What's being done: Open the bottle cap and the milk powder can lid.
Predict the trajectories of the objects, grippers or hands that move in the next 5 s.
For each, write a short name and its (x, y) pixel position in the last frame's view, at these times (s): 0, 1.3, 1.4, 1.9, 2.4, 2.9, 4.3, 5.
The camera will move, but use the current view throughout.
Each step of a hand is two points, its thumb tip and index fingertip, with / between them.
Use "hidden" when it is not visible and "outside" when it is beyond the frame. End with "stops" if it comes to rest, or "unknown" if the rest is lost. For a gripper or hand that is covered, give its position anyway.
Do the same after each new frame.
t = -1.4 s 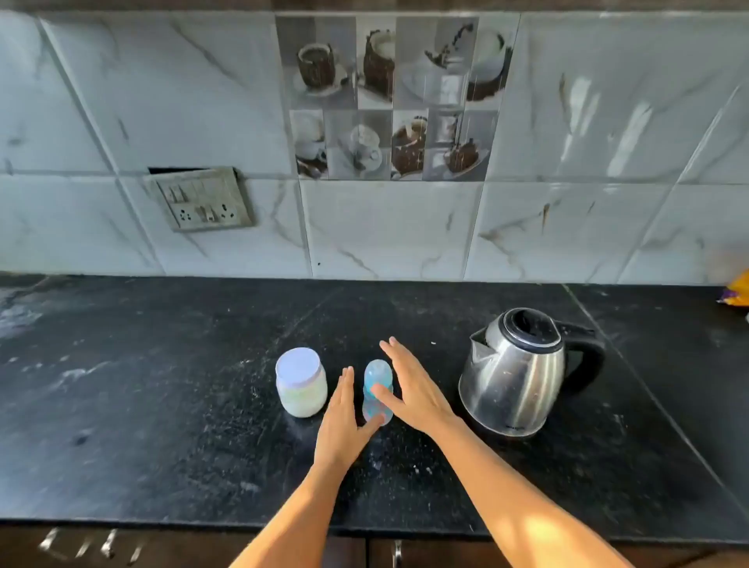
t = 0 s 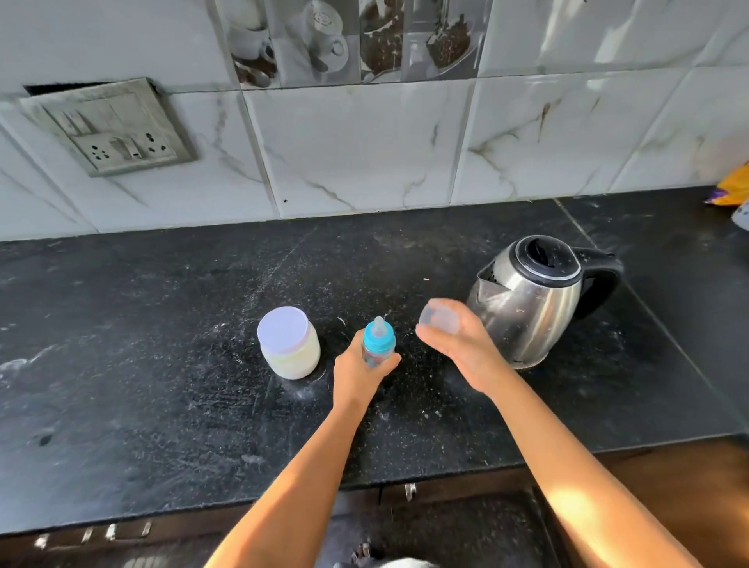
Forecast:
clear baby bottle: (377, 356) (361, 363) (360, 363) (356, 359) (363, 352) (350, 352) stops
clear bottle cap: (439, 319) (441, 376) stops
teal bottle ring with nipple: (378, 335) (372, 335) (371, 335) (368, 336) (448, 334) (441, 362) hidden (414, 372)
lavender jar lid: (283, 328) (283, 328) (283, 328) (283, 328) (283, 328) (283, 328) (267, 342) (267, 297)
left hand: (398, 356)/(371, 328) (387, 365)/(369, 333) (388, 363)/(371, 332) (384, 362)/(370, 331) (389, 365)/(371, 333) (378, 384)/(333, 332) (308, 359)/(282, 320) (309, 362)/(283, 317)
right hand: (418, 329)/(425, 304) (349, 343)/(372, 327) (349, 348)/(365, 329) (365, 361)/(359, 322) (438, 359)/(437, 322) (439, 385)/(435, 351) (296, 356)/(259, 340) (308, 311)/(267, 284)

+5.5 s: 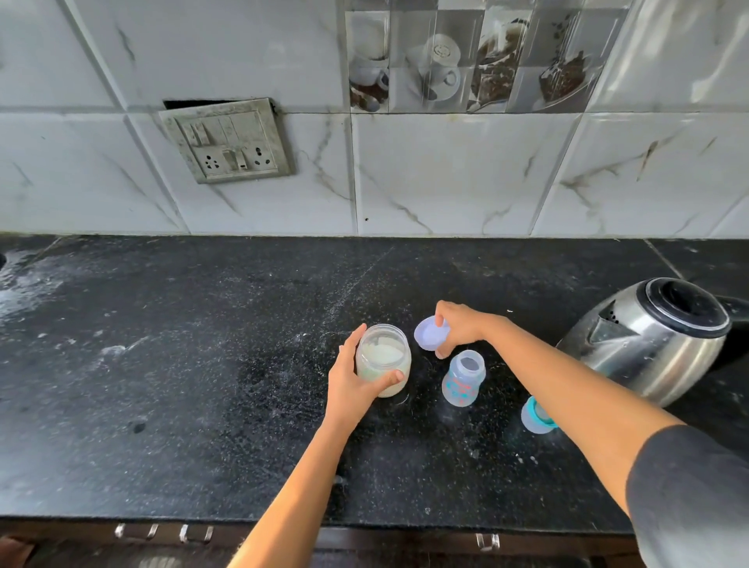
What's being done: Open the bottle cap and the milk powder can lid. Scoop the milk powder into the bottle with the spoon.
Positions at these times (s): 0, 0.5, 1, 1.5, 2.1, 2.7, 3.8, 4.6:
milk powder jar: (383, 361) (381, 356) (377, 361) (372, 366) (374, 367) (374, 374) (378, 366) (378, 366)
small mint green scoop: hidden (388, 358) (382, 364) (380, 357) (377, 347) (367, 358) (477, 341) (489, 368)
left hand: (402, 377)/(367, 328) (399, 376)/(371, 329) (404, 388)/(375, 337) (403, 382)/(373, 339) (392, 379)/(360, 338) (392, 379)/(363, 341) (443, 401)/(391, 341) (491, 397)/(476, 361)
right hand: (439, 358)/(439, 325) (401, 330)/(401, 331) (400, 364)/(399, 336) (395, 351)/(390, 343) (387, 336)/(387, 337) (362, 341)/(362, 346) (504, 339)/(502, 340) (504, 368)/(502, 374)

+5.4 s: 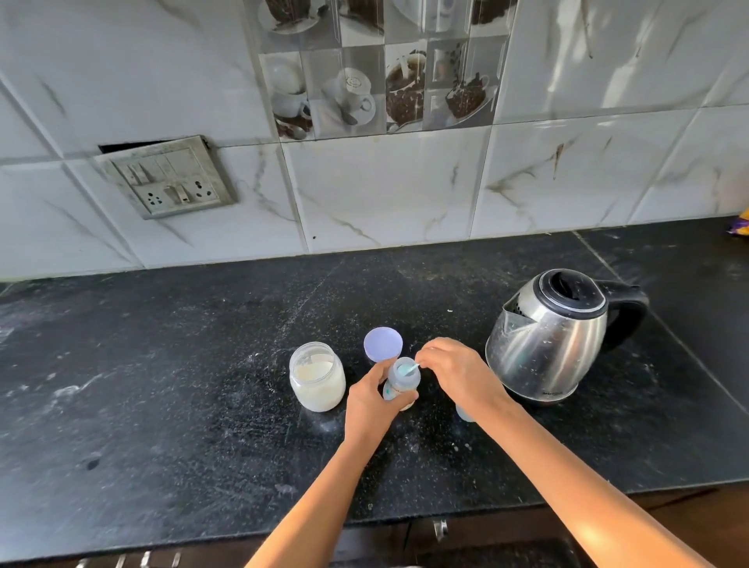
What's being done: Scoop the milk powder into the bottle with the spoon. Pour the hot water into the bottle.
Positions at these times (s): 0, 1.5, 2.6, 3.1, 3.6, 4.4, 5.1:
clear baby bottle: (400, 381) (391, 400) (405, 381) (425, 375) (430, 357) stops
small mint green scoop: (410, 369) (320, 355) hidden hidden hidden hidden hidden
steel electric kettle: (551, 335) (551, 335) (551, 335) (550, 336) (534, 330) (524, 321) (532, 315)
left hand: (419, 394)/(403, 361) (323, 401)/(277, 372) (431, 391)/(396, 358) (441, 381)/(428, 354) (449, 373)/(426, 339) (450, 372)/(444, 336) (449, 370)/(431, 336)
right hand: (433, 374)/(422, 366) (337, 338)/(335, 339) (621, 269)/(613, 270) (617, 266)/(611, 296) (548, 256)/(555, 273) (496, 262)/(532, 269) (492, 258)/(546, 253)

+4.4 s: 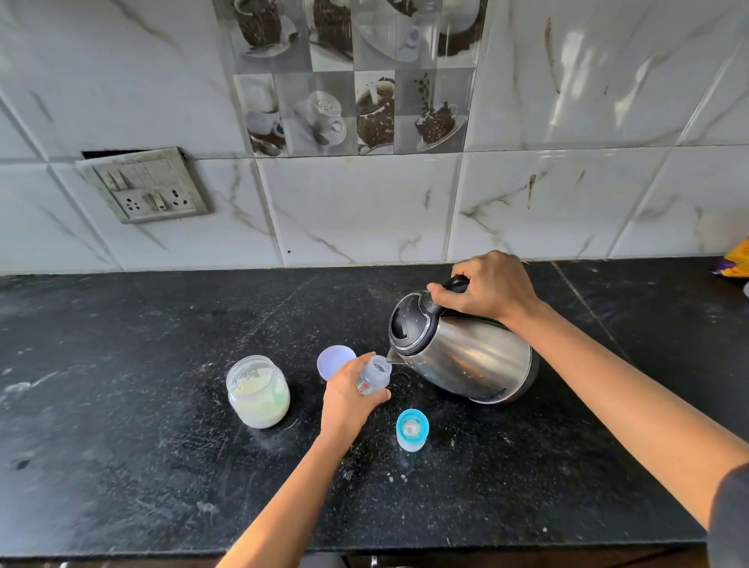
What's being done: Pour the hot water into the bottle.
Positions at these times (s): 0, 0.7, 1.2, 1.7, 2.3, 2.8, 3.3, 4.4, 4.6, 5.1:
clear baby bottle: (373, 377) (373, 376) (369, 376) (369, 376) (367, 377) (364, 381) (361, 385) stops
steel electric kettle: (463, 349) (465, 343) (464, 340) (464, 336) (457, 335) (453, 337) (451, 346) (453, 352) (461, 351) (471, 355)
left hand: (390, 396)/(383, 359) (390, 395)/(374, 357) (388, 394)/(371, 358) (388, 395)/(370, 359) (386, 394)/(367, 358) (384, 397)/(365, 363) (382, 397)/(363, 364) (379, 399)/(358, 367) stops
right hand: (433, 286)/(470, 295) (422, 281)/(475, 280) (415, 278)/(465, 275) (414, 280)/(458, 277) (406, 281)/(450, 278) (404, 285)/(443, 281) (400, 290)/(449, 286) (440, 284)/(477, 299) (469, 279)/(488, 298) (535, 293)/(533, 323)

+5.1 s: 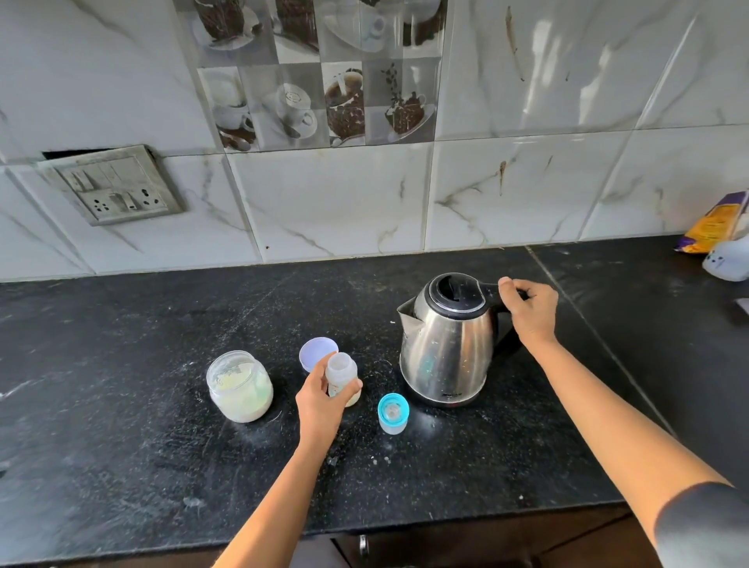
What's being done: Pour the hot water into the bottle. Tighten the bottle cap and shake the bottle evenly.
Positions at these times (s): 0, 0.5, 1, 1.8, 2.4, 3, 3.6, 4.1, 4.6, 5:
clear baby bottle: (343, 377) (337, 381) (333, 385) (325, 386) (319, 396) stops
teal bottle ring with nipple: (393, 410) (393, 410) (391, 410) (358, 368) (324, 372) stops
left hand: (358, 384)/(338, 358) (353, 390)/(331, 362) (348, 394)/(330, 364) (339, 397)/(324, 364) stops
right hand: (504, 275)/(505, 305) (431, 375)/(444, 355) (376, 427)/(386, 395) (341, 388)/(347, 349) (318, 393)/(320, 363) (317, 387)/(322, 358) (304, 400)/(322, 353) (316, 392)/(311, 357) stops

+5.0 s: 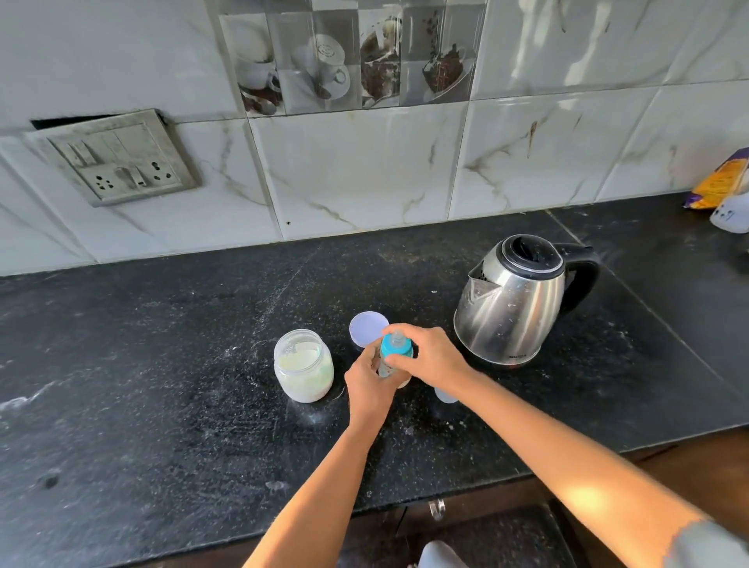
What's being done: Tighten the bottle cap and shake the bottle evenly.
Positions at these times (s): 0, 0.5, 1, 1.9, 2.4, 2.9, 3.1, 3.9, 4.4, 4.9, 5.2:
clear baby bottle: (391, 368) (393, 366) (389, 367) (392, 367) (390, 371) (386, 369) (388, 369) (406, 356) (438, 342) (425, 311) (430, 310)
clear bottle cap: (445, 395) (445, 395) (445, 395) (431, 336) (392, 348) (391, 344) (392, 342) (405, 304) (423, 277) (427, 276) (438, 268)
teal bottle ring with nipple: (397, 345) (396, 345) (396, 346) (395, 345) (393, 355) (390, 352) (392, 351) (405, 321) (427, 298) (426, 285) (434, 277)
left hand: (409, 369)/(394, 340) (413, 371)/(391, 341) (400, 363)/(392, 344) (409, 375)/(380, 340) (409, 376)/(387, 348) (410, 375)/(392, 346) (411, 376)/(394, 346) (372, 417)/(350, 387) (376, 419)/(355, 392) (374, 415)/(355, 385) (374, 414)/(353, 385)
right hand: (389, 359)/(384, 330) (400, 363)/(384, 330) (390, 356)/(398, 327) (427, 358)/(420, 316) (406, 347)/(376, 342) (394, 367)/(388, 338) (389, 366)/(382, 330) (395, 331)/(415, 280) (446, 307)/(398, 296) (438, 274)/(406, 281) (446, 274)/(404, 272)

